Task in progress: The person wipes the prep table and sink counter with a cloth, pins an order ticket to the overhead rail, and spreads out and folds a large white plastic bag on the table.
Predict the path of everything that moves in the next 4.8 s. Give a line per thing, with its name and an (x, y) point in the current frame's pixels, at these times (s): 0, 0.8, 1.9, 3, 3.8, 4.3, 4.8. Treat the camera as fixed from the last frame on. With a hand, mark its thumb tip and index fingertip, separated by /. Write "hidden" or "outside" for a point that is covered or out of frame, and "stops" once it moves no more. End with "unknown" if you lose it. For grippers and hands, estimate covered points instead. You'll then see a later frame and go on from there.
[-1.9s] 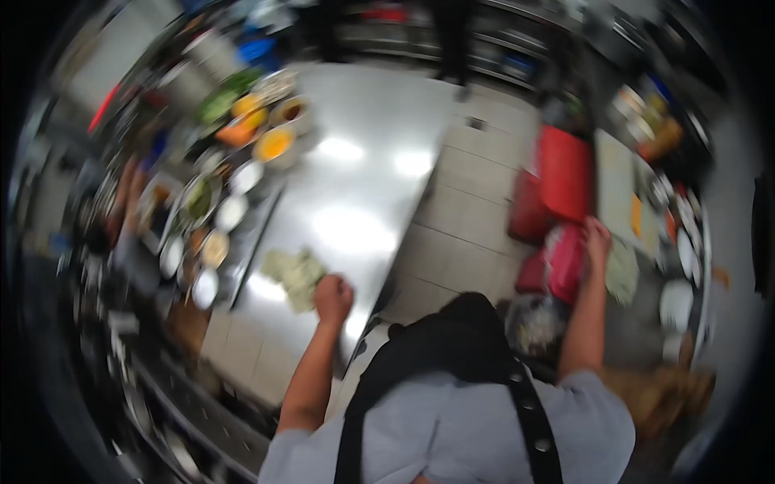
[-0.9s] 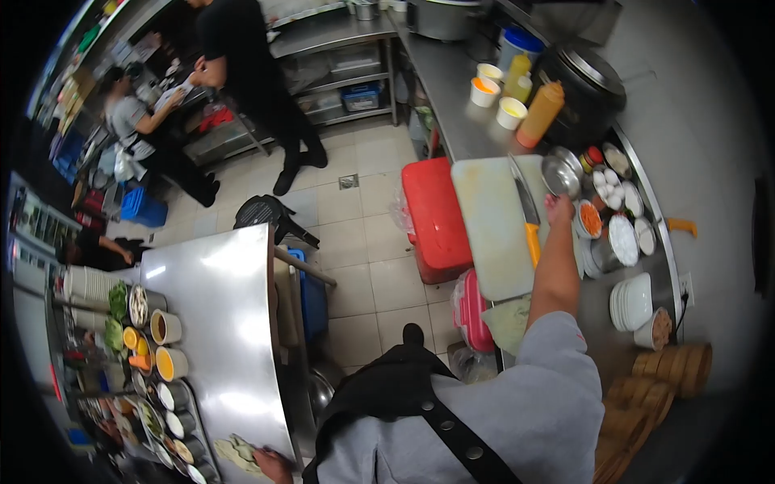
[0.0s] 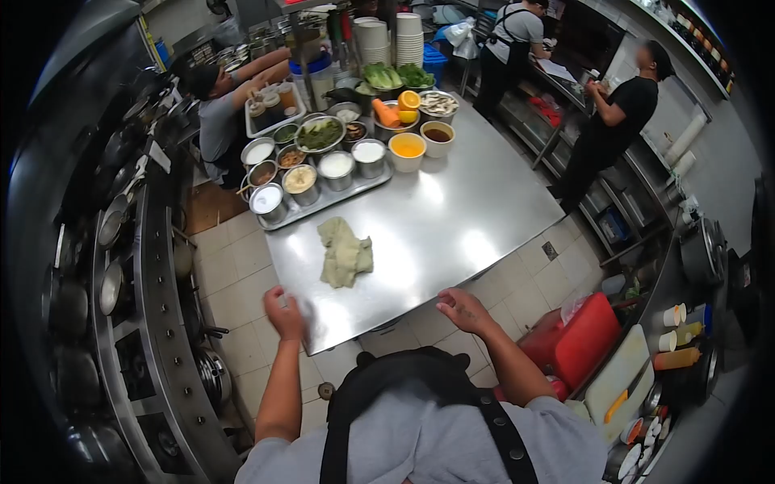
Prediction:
pale green cloth: (344, 253) (344, 253) (332, 263) (324, 262) hidden hidden hidden
left hand: (293, 297)/(285, 292) (315, 371)/(316, 372) (333, 415)/(336, 417) (287, 453)/(292, 454) unknown
right hand: (440, 306)/(442, 297) (371, 285)/(367, 271) (319, 261)/(319, 258) (298, 257)/(311, 251) unknown

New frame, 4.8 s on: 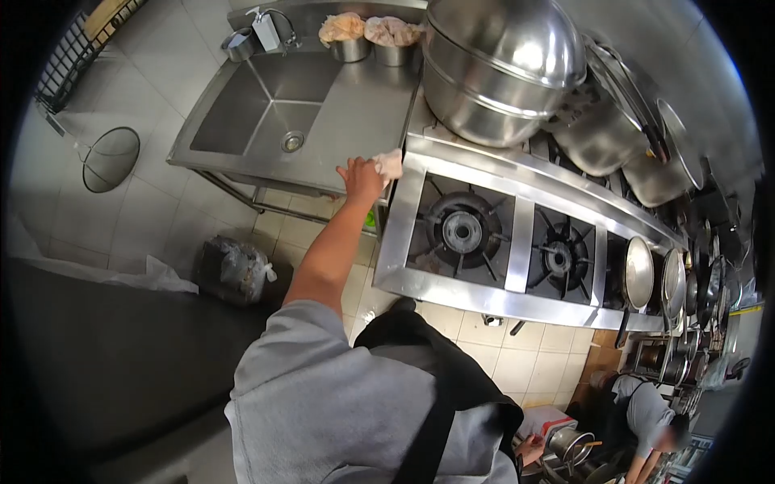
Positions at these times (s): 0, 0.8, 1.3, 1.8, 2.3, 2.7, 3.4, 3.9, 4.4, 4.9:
pink cloth: (387, 166) (313, 117) (365, 145) (391, 107) (341, 87) (365, 150) (303, 164) (198, 150) (210, 96) (254, 104)
left hand: (380, 174)/(373, 167) (310, 107)/(300, 107) (366, 141)/(358, 128) (390, 112)/(394, 105) (338, 94)/(336, 90) (363, 163)/(364, 158) (298, 175)/(292, 171) (196, 154)/(194, 157) (209, 99)/(206, 97) (244, 97)/(248, 94)
right hand: (533, 435)/(539, 437) (518, 416)/(519, 421) (496, 434)/(499, 436) (509, 426)/(513, 428) (523, 403)/(527, 405) (523, 366)/(527, 366) (505, 314)/(512, 300) (401, 224)/(409, 211) (336, 158)/(345, 147) (287, 90)/(283, 114)

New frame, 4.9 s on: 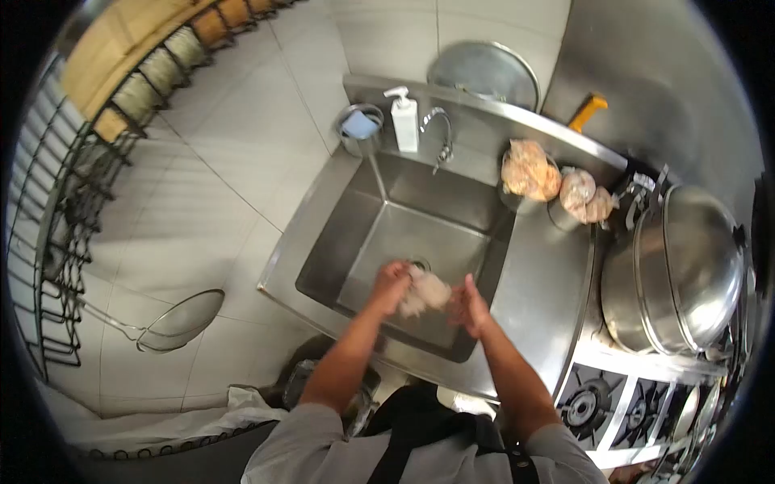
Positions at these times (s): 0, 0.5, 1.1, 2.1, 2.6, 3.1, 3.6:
pink cloth: (424, 292) (448, 308) hidden hidden (543, 299) (531, 332) (533, 329)
large white plastic bag: (151, 426) (151, 426) (151, 426) (151, 426) (151, 426) (151, 426) (118, 414)
left hand: (408, 276)/(413, 271) (442, 335)/(442, 298) (436, 297)/(436, 288) (457, 336)/(454, 298) (343, 347)/(316, 332) (86, 393)/(71, 405) (72, 403)/(77, 407)
right hand: (470, 277)/(448, 291) (448, 317)/(434, 307) (433, 312)/(431, 298) (447, 325)/(454, 307) (545, 305)/(539, 296) (523, 331)/(537, 302) (534, 341)/(546, 319)

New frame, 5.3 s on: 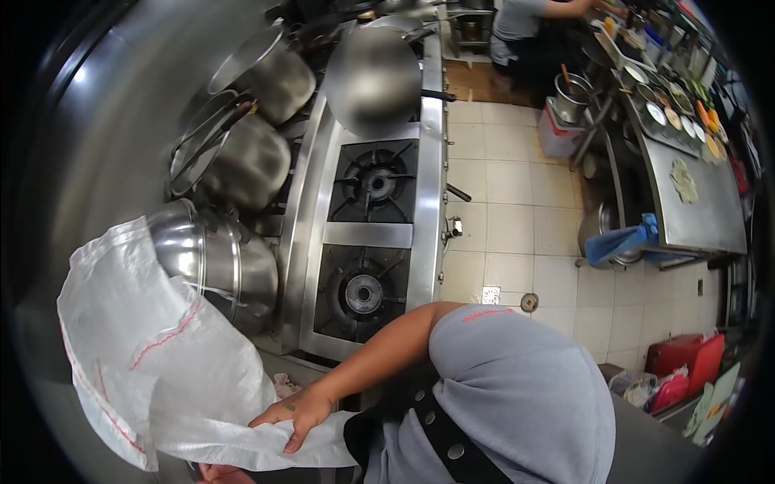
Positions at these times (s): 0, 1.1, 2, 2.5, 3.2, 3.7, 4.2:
large white plastic bag: (170, 357) (504, 148) (539, 224) (574, 234) (619, 222) (626, 229) (601, 228)
left hand: outside/(202, 455) (517, 244)/(496, 243) (509, 195)/(508, 187) (586, 191)/(578, 178) (565, 155)/(562, 150) (552, 183)/(543, 175) (501, 166)/(485, 148)
right hand: (292, 457)/(248, 444) (579, 124)/(570, 133) (614, 223)/(613, 216) (598, 227)/(609, 207) (702, 225)/(706, 222) (717, 248)/(715, 253) (684, 265)/(688, 256)

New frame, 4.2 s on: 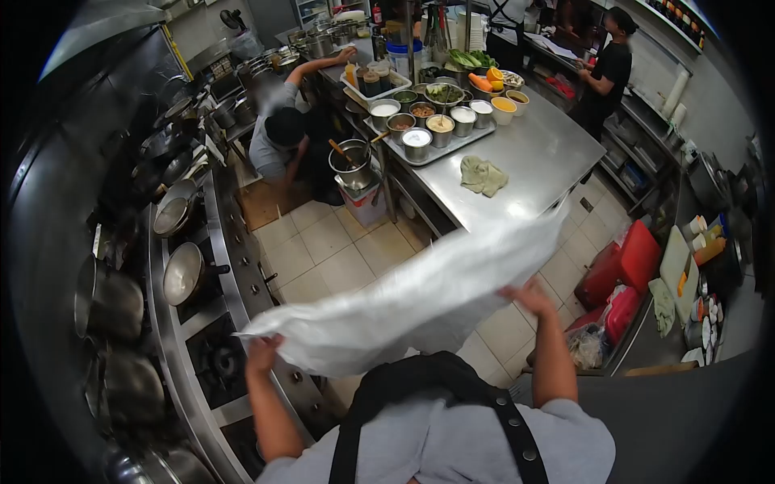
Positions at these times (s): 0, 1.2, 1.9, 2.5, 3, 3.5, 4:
large white plastic bag: (406, 302) (389, 324) (401, 348) (369, 318) (340, 263) (353, 281) (365, 302)
left hand: (270, 331)/(256, 317) (268, 325)/(276, 319) (325, 359)/(303, 328) (268, 295)/(254, 278) (206, 225)/(207, 222) (242, 283)/(237, 273) (274, 310)/(275, 308)
right hand: (502, 290)/(510, 266) (498, 282)/(487, 280) (482, 336)/(490, 315) (495, 296)/(501, 289) (489, 191)/(492, 188) (520, 193)/(509, 187) (497, 288)/(499, 278)

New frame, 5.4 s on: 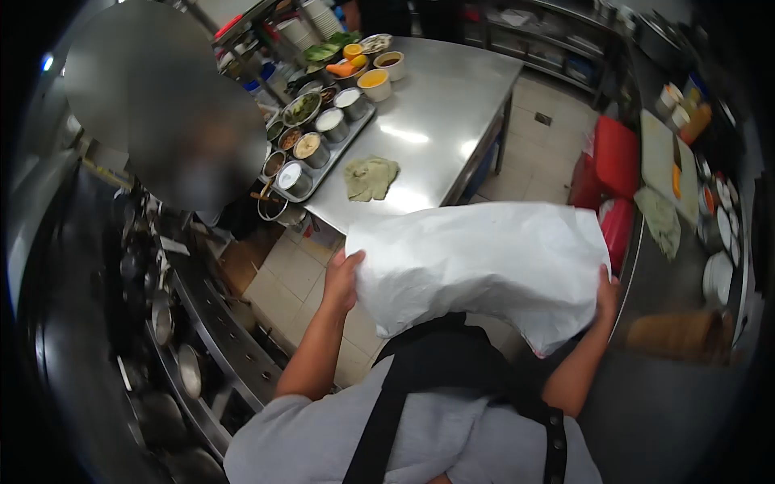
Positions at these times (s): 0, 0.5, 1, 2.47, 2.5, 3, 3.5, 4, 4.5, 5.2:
large white plastic bag: (478, 269) (460, 136) (439, 33) (471, 77) (468, 80) (480, 77) stops
paper order ticket: hidden hidden hidden outside outside (474, 12) (502, 45) (509, 35) (648, 35) hidden
left hand: (361, 253)/(364, 243) (345, 86)/(350, 85) (339, 78)/(333, 78) (452, 73)/(427, 64) (452, 78)/(427, 70) (463, 53)/(448, 42) (491, 24)/(490, 31) (501, 18)/(499, 22) (494, 57)/(493, 58) (519, 70)/(517, 74)
right hand: (602, 264)/(604, 274) (588, 89)/(584, 98) (586, 21)/(585, 21) (533, 87)/(537, 91) (532, 82)/(536, 86) (472, 6)/(472, 13) (508, 33)/(500, 35) (522, 33)/(515, 42) (654, 44)/(650, 51) unknown

